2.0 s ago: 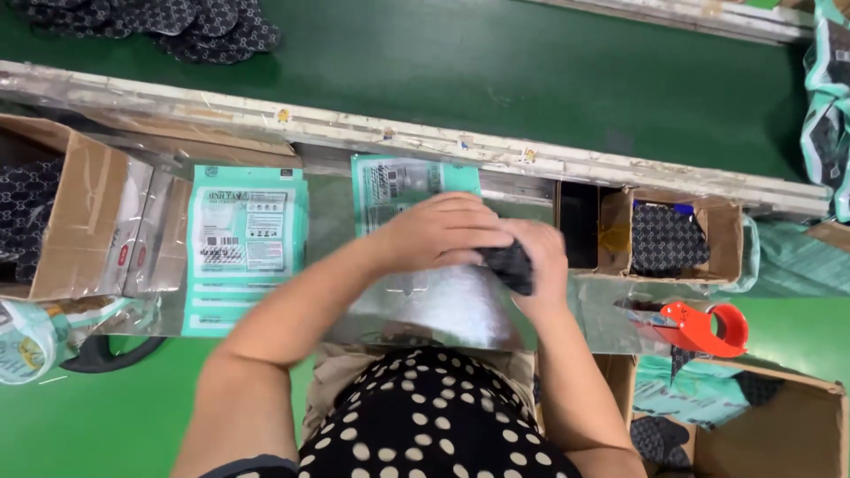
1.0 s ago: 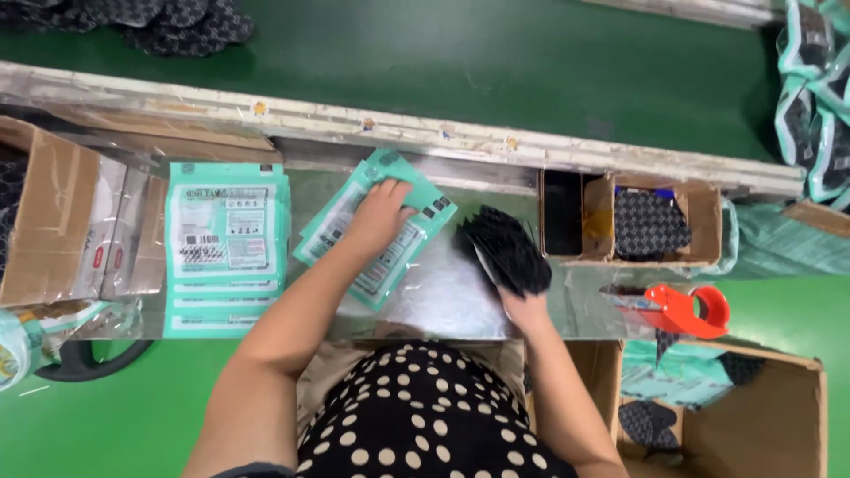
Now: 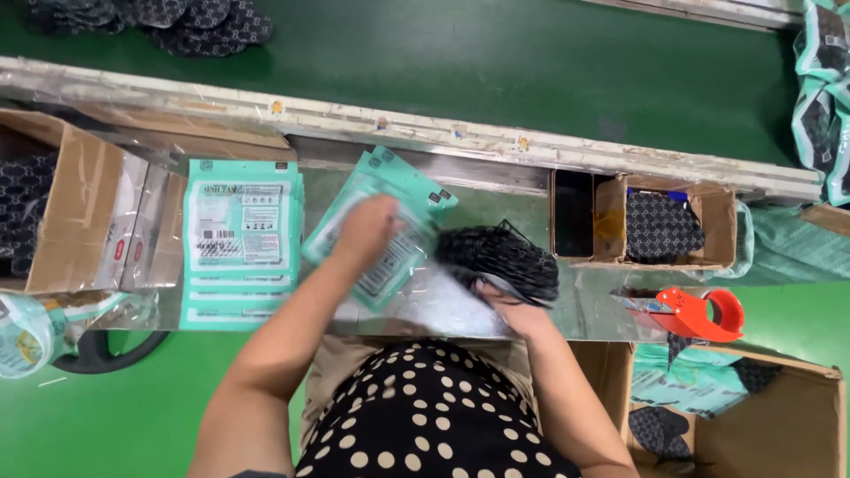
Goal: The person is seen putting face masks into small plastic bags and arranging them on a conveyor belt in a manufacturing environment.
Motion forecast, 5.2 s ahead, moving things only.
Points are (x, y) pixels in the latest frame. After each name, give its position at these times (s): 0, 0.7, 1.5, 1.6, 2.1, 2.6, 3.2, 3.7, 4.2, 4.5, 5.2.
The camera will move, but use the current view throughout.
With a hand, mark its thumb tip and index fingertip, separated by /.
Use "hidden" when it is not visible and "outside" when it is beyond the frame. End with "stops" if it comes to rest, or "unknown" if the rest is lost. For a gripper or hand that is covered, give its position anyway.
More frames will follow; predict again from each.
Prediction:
stack of black patterned masks: (499, 262) (453, 275) (432, 294) (429, 275) (431, 285) (745, 161) hidden hidden hidden hidden hidden
teal plastic mask bag: (385, 246) (408, 294) (441, 290) (446, 270) (437, 283) (738, 168) hidden hidden hidden hidden hidden
stack of black patterned masks: (212, 27) (212, 27) (212, 27) (212, 27) (212, 27) (212, 27) (424, 92) (500, 241) (510, 261) (505, 259) (499, 242)
teal plastic mask bag: hidden (377, 219) (377, 219) (377, 219) (377, 219) (377, 219) (377, 219) (377, 219) (386, 225) (390, 230) (419, 234)
left hand: (399, 220)/(386, 211) (438, 232)/(434, 227) (460, 247)/(458, 244) (439, 215)/(431, 214) (454, 259)/(447, 253) (378, 97)/(355, 57) (415, 134)/(431, 119) (474, 291)/(481, 196) (412, 205)/(408, 185) (407, 206)/(399, 185) (451, 257)/(449, 236)
right hand: (483, 286)/(485, 262) (443, 295)/(444, 271) (444, 294)/(439, 283) (462, 289)/(457, 277) (466, 266)/(465, 260) (668, 234)/(664, 227) (514, 242)/(555, 206) (476, 285)/(543, 234) (488, 277)/(489, 262) (486, 277)/(491, 260) (465, 272)/(463, 258)

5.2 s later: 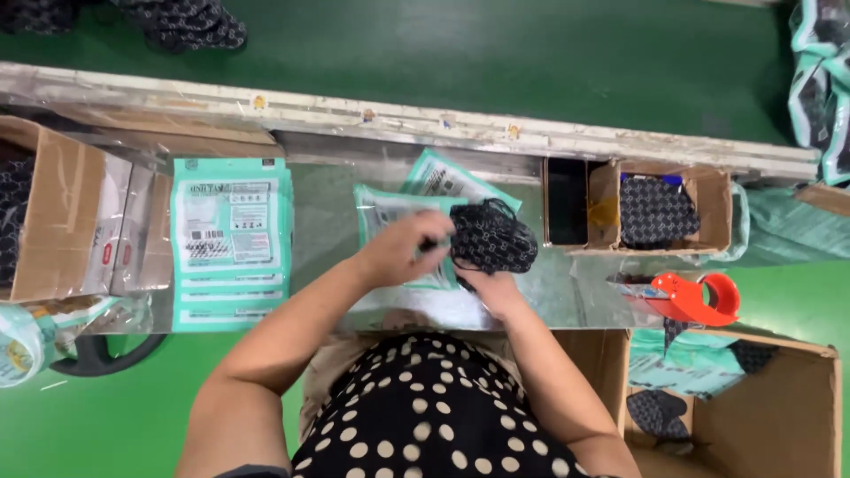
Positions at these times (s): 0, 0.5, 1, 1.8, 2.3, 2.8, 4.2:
stack of black patterned masks: (491, 238) (438, 311) (442, 304) (441, 276) (409, 291) (407, 304) hidden
teal plastic mask bag: (402, 235) (378, 324) (370, 322) (374, 286) (392, 285) (400, 300) hidden
teal plastic mask bag: (458, 186) (456, 227) (368, 216) (234, 229) stops
stack of black patterned masks: hidden hidden hidden hidden (321, 48) (321, 48) (416, 122)
left hand: (443, 254)/(440, 233) (441, 200)/(442, 164) (333, 211)/(314, 200) (413, 246)/(409, 250) (419, 244)/(416, 240) (426, 266)/(421, 257) (402, 177)/(424, 167)
right hand: (459, 268)/(457, 254) (441, 350)/(430, 329) (444, 341)/(438, 321) (429, 298)/(422, 278) (425, 294)/(418, 280) (435, 266)/(436, 258) (448, 219)/(463, 162)

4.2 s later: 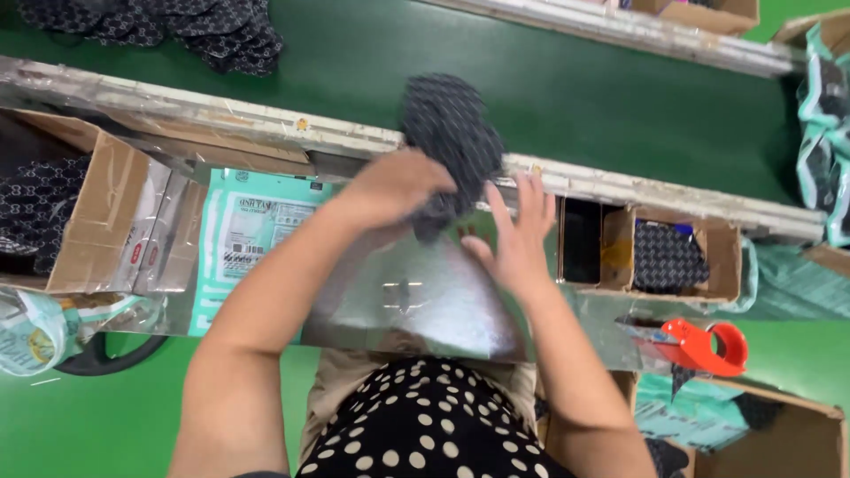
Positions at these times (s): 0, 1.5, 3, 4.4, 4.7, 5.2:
teal plastic mask bag: (266, 228) (262, 248) (401, 311) (422, 293) (609, 178) hidden
stack of black patterned masks: (452, 146) (458, 264) (416, 303) (419, 293) (594, 182) hidden
stack of black patterned masks: hidden hidden hidden (360, 76) (360, 76) (350, 36)
left hand: (427, 196)/(448, 188) (293, 206)/(278, 198) (425, 256)/(422, 257) (430, 258)/(422, 252) (375, 188)/(365, 173) (379, 96)/(355, 41)
right hand: (467, 240)/(488, 186) (454, 277)/(447, 260) (441, 313)/(432, 298) (452, 281)/(458, 276) (633, 231)/(616, 242) (472, 276)/(474, 267)

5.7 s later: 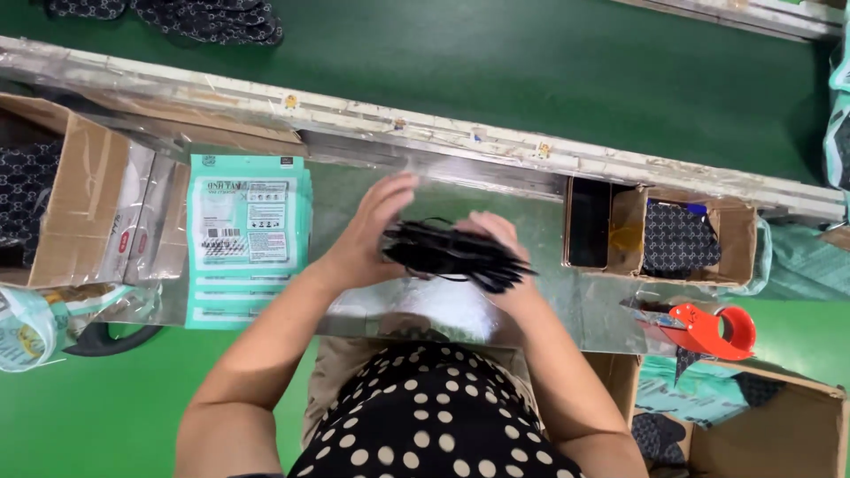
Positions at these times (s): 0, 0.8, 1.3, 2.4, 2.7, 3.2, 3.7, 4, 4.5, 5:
stack of black patterned masks: (456, 254) (468, 239) (450, 250) (404, 264) (404, 259) (410, 286) (412, 284) (401, 276) hidden hidden
teal plastic mask bag: (247, 216) (247, 216) (247, 201) (391, 269) (404, 250) (414, 282) (417, 278) (412, 270) (807, 130) hidden
stack of black patterned masks: hidden hidden hidden hidden hidden hidden hidden hidden (214, 14) (337, 1)
left hand: (426, 269)/(414, 211) (326, 196)/(331, 179) (284, 164)/(265, 157) (416, 224)/(415, 222) (408, 200)/(403, 199) (437, 253)/(432, 248) (420, 249)/(419, 244) (416, 239)/(408, 234) (359, 165)/(361, 162) (385, 68)/outside
right hand: (455, 256)/(471, 212) (453, 262)/(451, 243) (454, 263)/(460, 241) (438, 269)/(431, 264) (447, 271)/(439, 263) (446, 255)/(445, 247) (444, 259)/(449, 251) (452, 260)/(461, 258) (620, 203)/(611, 199) (468, 241)/(468, 223)

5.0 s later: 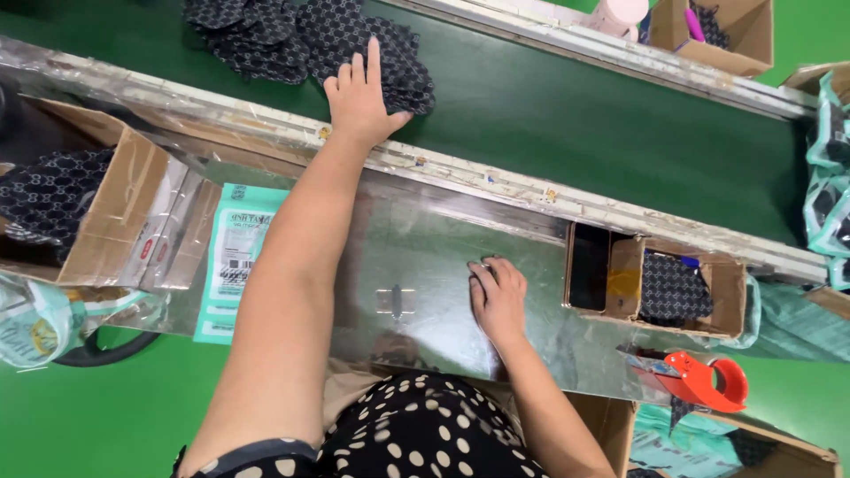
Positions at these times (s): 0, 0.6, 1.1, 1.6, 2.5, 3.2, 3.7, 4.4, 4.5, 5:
stack of black patterned masks: (372, 60) (496, 282) (453, 270) (472, 279) (478, 278) (447, 276) (414, 301) (418, 310) (419, 300) (429, 301)
teal plastic mask bag: (243, 246) (243, 246) (243, 246) (269, 249) (390, 257) (409, 306) (420, 302) (426, 307) (426, 301) (435, 302)
left hand: (406, 118)/(370, 43) (449, 297)/(481, 265) (427, 309)/(438, 221) (313, 212)/(306, 198) (423, 296)/(436, 284) (417, 249)/(410, 252) (434, 251)/(420, 250) (437, 280)/(427, 267) stops
right hand: (472, 283)/(473, 266) (502, 267)/(506, 250) (443, 310)/(443, 272) (462, 292)/(461, 277) (453, 297)/(449, 288) (460, 294)/(456, 282) (447, 312)/(449, 300) (451, 296)/(457, 289) (462, 288)/(467, 285) (461, 288)/(465, 284)

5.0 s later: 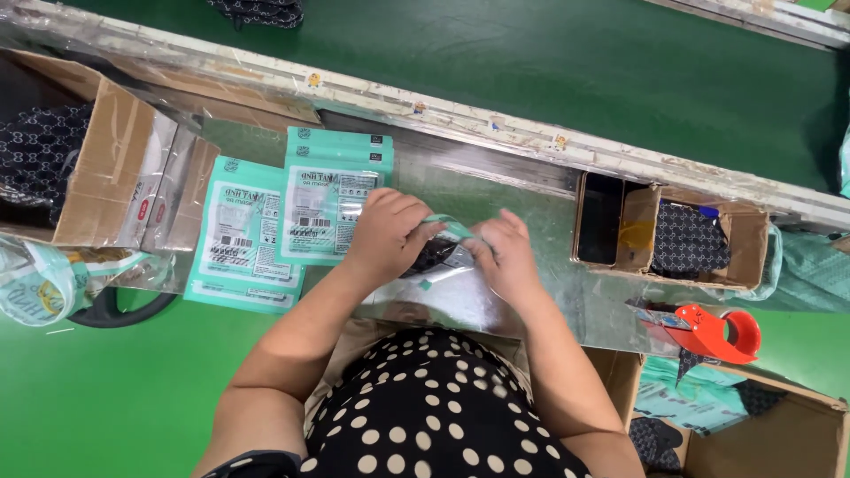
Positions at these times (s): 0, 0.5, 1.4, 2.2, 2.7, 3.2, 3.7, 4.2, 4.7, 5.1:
stack of black patterned masks: (432, 255) (809, 154) hidden hidden hidden hidden hidden hidden hidden hidden
teal plastic mask bag: (436, 252) (795, 162) hidden hidden hidden hidden hidden hidden hidden hidden
stack of black patterned masks: hidden outside outside (469, 231) (478, 237) (476, 228) (481, 220) (420, 263) (431, 262) (433, 260)
teal plastic mask bag: (332, 202) (332, 202) (332, 202) (332, 202) (339, 203) (348, 186) (403, 214) (411, 267) (445, 251) (438, 254)
left hand: (442, 232)/(428, 226) (367, 176)/(357, 150) (419, 52)/outside (439, 267)/(444, 181) (349, 164)/(346, 151) (366, 180)/(359, 167) (434, 219)/(427, 185) (451, 225)/(443, 225) (447, 233)/(441, 221) (442, 234)/(438, 224)
right hand: (467, 242)/(470, 238) (699, 224)/(693, 213) (467, 236)/(470, 220) (444, 265)/(465, 207) (472, 254)/(465, 231) (455, 259)/(458, 241) (446, 250)/(447, 234) (438, 280)/(437, 268) (455, 256)/(462, 211) (463, 240)/(469, 239)

